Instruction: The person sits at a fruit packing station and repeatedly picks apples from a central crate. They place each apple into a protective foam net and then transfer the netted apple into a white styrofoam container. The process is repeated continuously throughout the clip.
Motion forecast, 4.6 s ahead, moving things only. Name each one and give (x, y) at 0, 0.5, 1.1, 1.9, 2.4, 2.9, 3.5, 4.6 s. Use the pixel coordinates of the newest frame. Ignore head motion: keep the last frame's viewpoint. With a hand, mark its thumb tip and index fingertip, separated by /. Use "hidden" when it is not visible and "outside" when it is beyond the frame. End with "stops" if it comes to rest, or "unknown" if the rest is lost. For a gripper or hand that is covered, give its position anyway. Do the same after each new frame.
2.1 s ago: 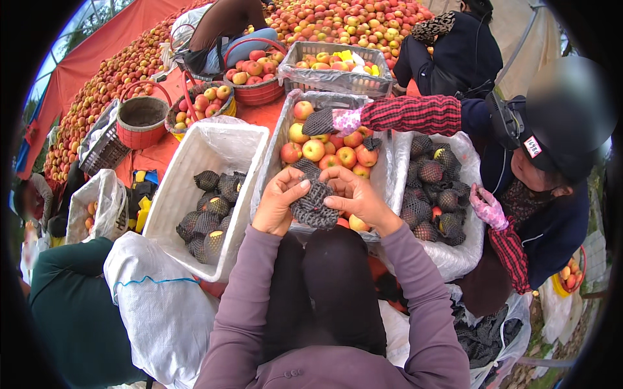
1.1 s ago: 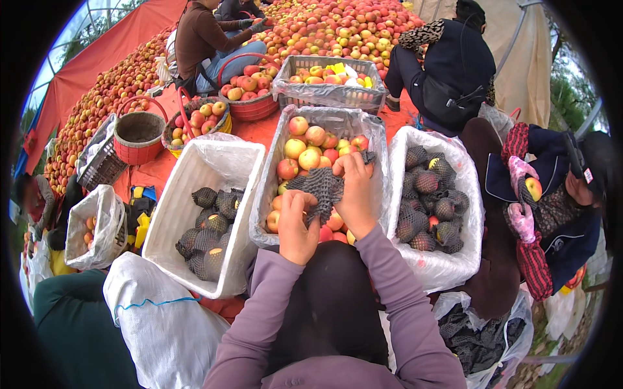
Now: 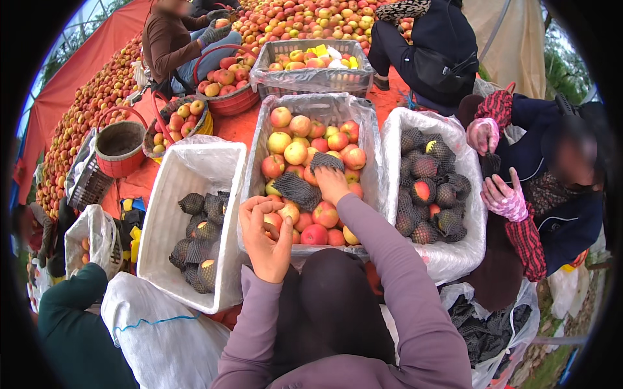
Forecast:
black foam net: (326, 163) (331, 159) (266, 210) (245, 254) (181, 242) (179, 256) stops
orange-red apple: (313, 175) (313, 168) (268, 263) (253, 266) (180, 244) (179, 256) stops
black foam net: (297, 191) (297, 191) hidden hidden (287, 192) (276, 199) (293, 200) (306, 141)
left hand: (285, 218)/(278, 208) (288, 217)/(279, 205) (221, 234)/(248, 222) (204, 285)/(205, 253) (193, 240)/(175, 237) (273, 208)/(262, 189) (296, 229)/(285, 185) (276, 205)/(275, 198)
right hand: (321, 178)/(317, 165) (311, 183)/(320, 157) (284, 282)/(270, 214) (255, 276)/(252, 245) (306, 189)/(301, 184) (277, 207)/(277, 195) (302, 207)/(301, 199) (294, 165)/(299, 147)

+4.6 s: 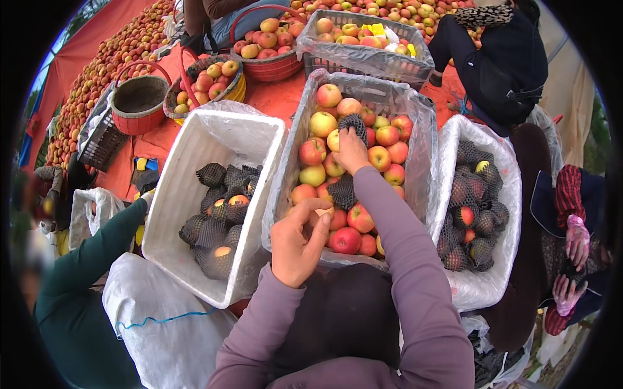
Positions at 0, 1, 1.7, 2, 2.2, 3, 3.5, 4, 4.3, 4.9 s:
black foam net: (351, 126) (325, 177) (211, 214) stops
red-yellow apple: (338, 140) (324, 179) (211, 214) stops
black foam net: (343, 192) hidden (346, 176) (327, 193) (340, 216) (370, 201) (386, 185) (342, 255) (356, 285) (296, 249)
red apple: (361, 218) (361, 218) (361, 218) (362, 219) (362, 219) (363, 221) (360, 204) (384, 256) (396, 298) (302, 254)
left hand: (323, 215)/(323, 204) (300, 257)/(285, 232) (251, 205)/(249, 194) (342, 206)/(323, 175) (324, 208)/(319, 183) (350, 231)/(351, 212) (327, 214)/(317, 192) (317, 233)/(347, 222) (325, 289)/(372, 260) (228, 271)/(214, 230)
right hand: (336, 153)/(345, 134) (325, 228)/(329, 181) (350, 183)/(353, 174) (336, 212)/(326, 201) (362, 204)/(357, 194) (364, 221)/(360, 205) (356, 220)/(364, 184) (438, 254)/(376, 208) (455, 276)/(383, 243) (273, 260)/(272, 222)

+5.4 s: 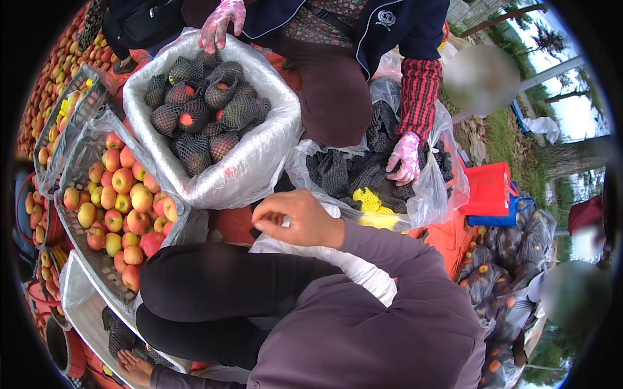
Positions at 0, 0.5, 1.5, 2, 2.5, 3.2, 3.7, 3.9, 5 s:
bunch of black foam nets: (385, 141) (385, 141) (411, 114) (156, 75) (113, 232) (100, 245) stops
black foam net: hidden hidden hidden hidden hidden (128, 239) (97, 248) (95, 257) (69, 262)
left hand: (115, 358)/(111, 351) (94, 280)/(92, 268) (108, 287)/(105, 280) (113, 297)/(111, 295) (112, 300)/(110, 296) (110, 283)/(102, 276) (106, 259)/(88, 251) (102, 265)/(91, 261) (104, 274)/(82, 273)
right hand: (264, 226)/(265, 221) (357, 155)/(374, 117) (437, 128)/(437, 115) (218, 77)/(189, 62) (136, 191)/(120, 186) (121, 229)/(123, 217) (99, 250)/(96, 238) (98, 251)/(99, 245) (69, 248)/(60, 239)

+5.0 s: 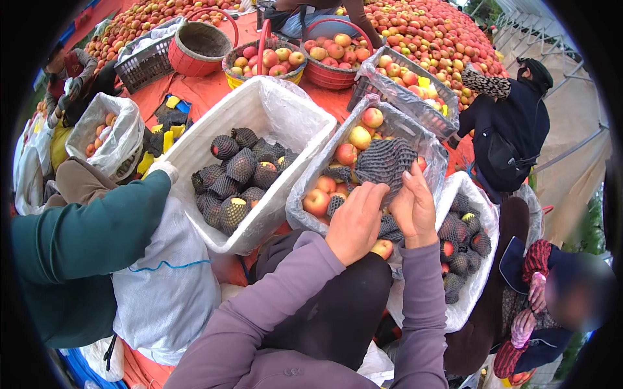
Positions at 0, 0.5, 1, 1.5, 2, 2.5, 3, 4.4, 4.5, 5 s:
black foam net: (385, 163) (357, 144) (390, 181) (394, 227) (370, 239) (295, 186) (216, 165) (194, 184) stops
red-green apple: hidden (348, 156) (359, 199) (383, 262) (377, 273) (295, 188) (214, 169) (194, 184) stops
black foam net: hidden hidden hidden hidden (349, 213) (349, 213) (342, 207) (372, 208) (402, 151) (380, 143)
left hand: (375, 214)/(386, 192) (385, 229)/(388, 216) (363, 207)/(356, 174) (335, 215)/(352, 208) (347, 261)/(335, 256) (281, 179)/(285, 167) (227, 160)/(206, 149) (356, 178)/(367, 183) (352, 176)/(360, 181) (341, 171)/(347, 179)
right hand: (403, 173)/(396, 148) (344, 165)/(357, 142) (354, 228)/(377, 178) (378, 294)/(396, 224) (387, 303)/(389, 229) (355, 225)/(350, 211) (346, 206)/(349, 194) (404, 213)/(389, 186) (419, 166)/(413, 150) (349, 140)/(364, 142)

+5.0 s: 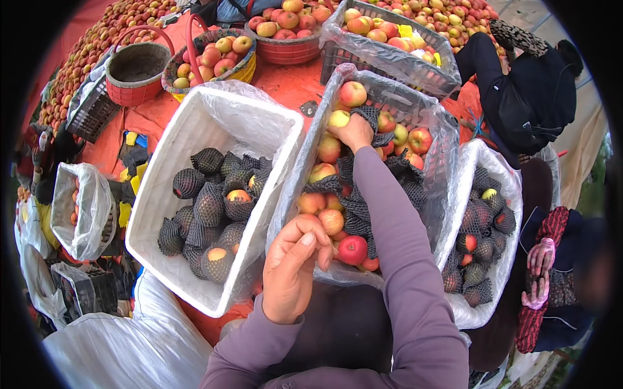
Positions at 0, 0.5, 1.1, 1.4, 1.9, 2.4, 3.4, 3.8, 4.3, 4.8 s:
black foam net: (368, 122) (364, 194) (324, 284) (310, 289) (219, 161) (231, 147) stops
yellow apple: (340, 121) (344, 234) (361, 310) (314, 292) (220, 163) (231, 147) stops
black foam net: hidden hidden hidden hidden (366, 191) (357, 210) (430, 375) (426, 326) (389, 375) (433, 133)
left hand: (312, 235)/(324, 240) (326, 232)/(331, 205) (316, 333)/(294, 349) (279, 331)/(285, 272) (216, 161)/(193, 149) (340, 209)/(328, 183) (387, 249)/(386, 241) (372, 244)/(356, 243) (350, 231)/(375, 222) (327, 259)/(330, 249)
right hand: (328, 129)/(348, 124) (336, 269)/(350, 212) (379, 368)/(364, 300) (327, 323)/(325, 326) (370, 183)/(367, 173) (357, 196)/(365, 188) (391, 276)/(407, 252) (437, 223)/(433, 217) (420, 292)/(388, 257) (415, 126)/(416, 112)

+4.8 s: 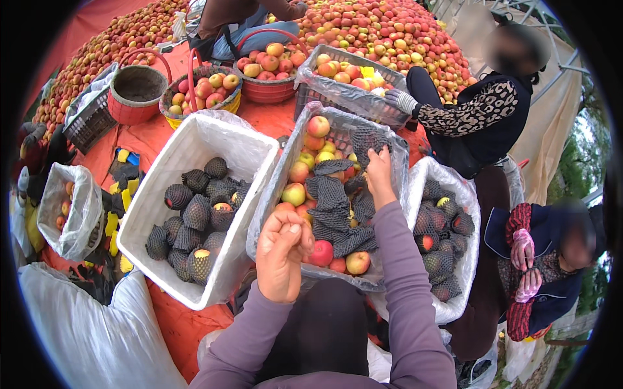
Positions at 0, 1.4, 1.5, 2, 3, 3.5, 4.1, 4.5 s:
black foam net: (369, 144) (309, 249) (273, 275) (162, 222) (155, 215) stops
red apple: hidden (321, 254) (279, 277) (161, 226) (155, 215) stops
black foam net: hidden hidden hidden (320, 186) (358, 219) (353, 214) (334, 181) (336, 198)
left hand: (293, 224)/(295, 219) (300, 290)/(281, 280) (250, 263)/(261, 242) (171, 218)/(155, 211) (358, 215)/(353, 203) (344, 225)/(346, 205) (368, 239)/(364, 212) (329, 217)/(325, 203)
right hand: (364, 148)/(366, 137) (309, 268)/(331, 225) (282, 293)/(278, 259) (311, 198)/(315, 184) (364, 222)/(365, 204) (371, 227)/(366, 222) (324, 201)/(330, 193) (314, 227)/(318, 213)

